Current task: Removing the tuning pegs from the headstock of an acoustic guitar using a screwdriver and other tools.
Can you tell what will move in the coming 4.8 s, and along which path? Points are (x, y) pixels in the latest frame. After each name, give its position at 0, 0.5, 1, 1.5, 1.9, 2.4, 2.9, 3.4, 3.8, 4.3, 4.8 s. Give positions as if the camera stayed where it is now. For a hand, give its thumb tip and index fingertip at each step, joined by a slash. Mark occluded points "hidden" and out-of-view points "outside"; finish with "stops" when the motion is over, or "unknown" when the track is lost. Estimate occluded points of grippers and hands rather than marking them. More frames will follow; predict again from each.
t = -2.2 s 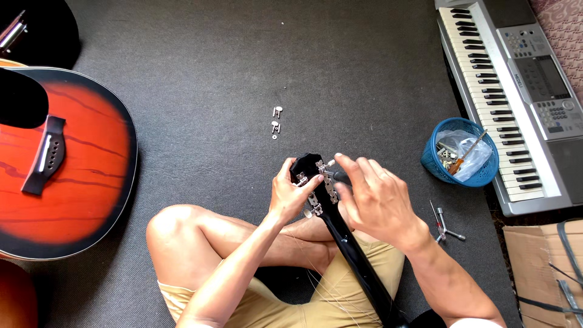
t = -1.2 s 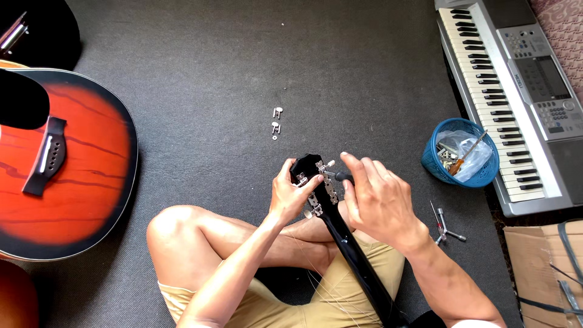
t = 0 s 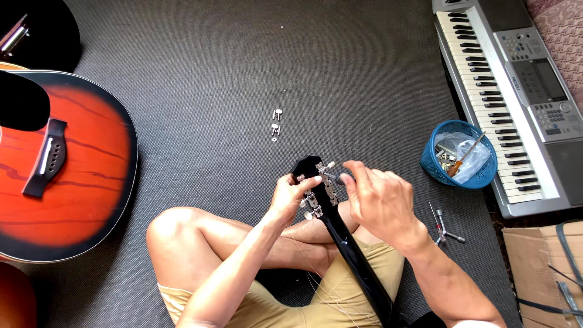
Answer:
right hand: (343, 179)/(345, 164) (342, 180)/(340, 163) (342, 179)/(343, 159) (341, 180)/(339, 155) (343, 179)/(343, 154) (342, 178)/(344, 152) (341, 183)/(339, 156) (344, 183)/(343, 158) (356, 180)/(354, 159) (343, 183)/(340, 171) (345, 183)/(341, 166)

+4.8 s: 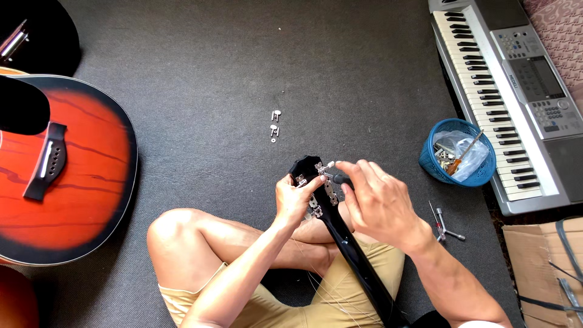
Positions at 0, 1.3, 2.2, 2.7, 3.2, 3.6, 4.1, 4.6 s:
right hand: (343, 182)/(339, 165) (343, 182)/(341, 156) (344, 179)/(342, 151) stops

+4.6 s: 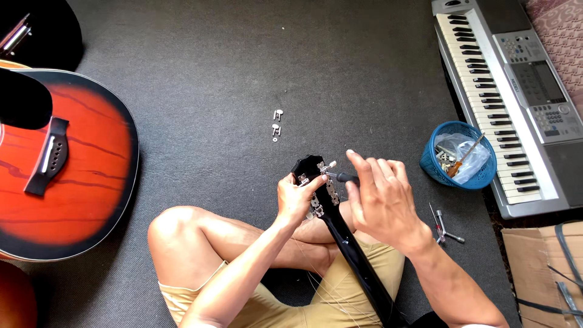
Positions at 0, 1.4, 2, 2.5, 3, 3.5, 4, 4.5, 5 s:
black-handled screwdriver: (343, 178) (344, 179) (343, 178) (342, 179) (343, 180) (366, 138) (343, 171) hidden hidden
left hand: (325, 178)/(315, 177) (327, 177)/(317, 176) (326, 178)/(315, 177) (326, 178)/(315, 177) (324, 177)/(316, 175) (326, 177)/(317, 175) (325, 174)/(316, 177) (327, 173)/(319, 173) (273, 156)/(310, 172)
right hand: (349, 179)/(347, 150) (345, 181)/(349, 148) (346, 179)/(350, 145) (351, 178)/(351, 146) (351, 186)/(343, 153) (383, 146)/(379, 137) (344, 164)/(346, 161) (330, 177)/(327, 174) (327, 173)/(328, 174)

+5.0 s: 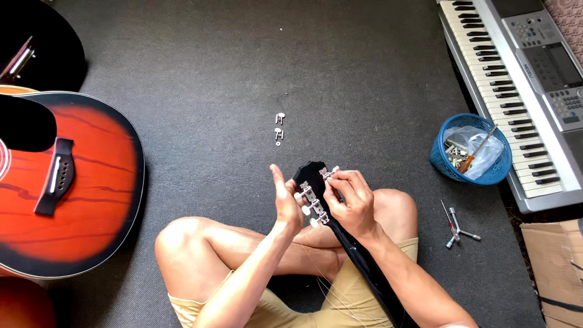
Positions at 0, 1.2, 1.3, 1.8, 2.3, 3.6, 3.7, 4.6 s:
tuning peg with white knob: (334, 170) (348, 200) (348, 200) (348, 200) (348, 200) (350, 170) (351, 168) (282, 104)
metal tuner post with gear: hidden (271, 113) (273, 110) (279, 105) stops
left hand: (273, 166)/(312, 178) (272, 114)/(268, 110) (274, 112)/(270, 106) (277, 108)/(273, 105) (268, 135)/(262, 127) (276, 149)/(259, 137) stops
right hand: (328, 180)/(328, 182) (305, 117)/(306, 117) (298, 111)/(299, 110) (280, 107)/(282, 107) (345, 184)/(348, 181) (353, 184)/(353, 184) (352, 170)/(351, 168) (283, 104)/(284, 100)

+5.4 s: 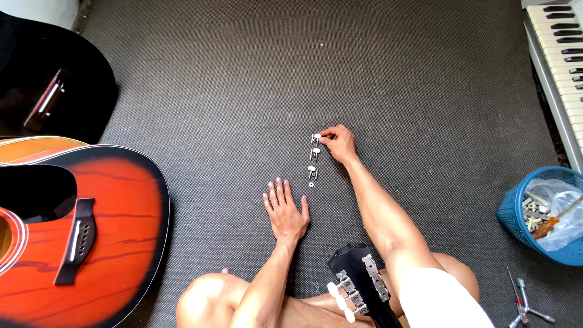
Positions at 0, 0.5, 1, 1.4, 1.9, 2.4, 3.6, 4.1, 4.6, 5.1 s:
black acoustic guitar: (381, 312) (381, 312) (381, 312) (381, 312) (381, 312) (381, 312) outside (397, 327) stops
thin red-handled screwdriver: (516, 292) (516, 292) (516, 292) (516, 292) (516, 292) hidden outside outside (412, 327) hidden
left hand: (305, 197)/(287, 182) (308, 200)/(289, 183) (309, 201)/(291, 184) (307, 201)/(290, 185) (301, 204)/(287, 191) (303, 229)/(301, 224) (375, 304)/(364, 274) (369, 269)/(359, 257) (366, 265)/(358, 253) (370, 270)/(360, 254)
right hand: (320, 140)/(321, 133) (329, 148)/(329, 139) (390, 245)/(398, 234) (390, 244)/(396, 233) (383, 246)/(390, 233) (514, 278)/(520, 276) outside (492, 310)/outside (472, 296)/outside outside

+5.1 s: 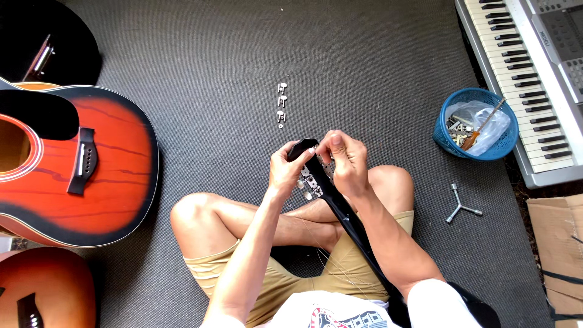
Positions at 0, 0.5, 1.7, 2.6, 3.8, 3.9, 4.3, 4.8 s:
right hand: (336, 135)/(318, 158) (357, 131)/(334, 159) (328, 156)/(326, 147) (325, 158)/(322, 143) (327, 157)/(322, 140) stops

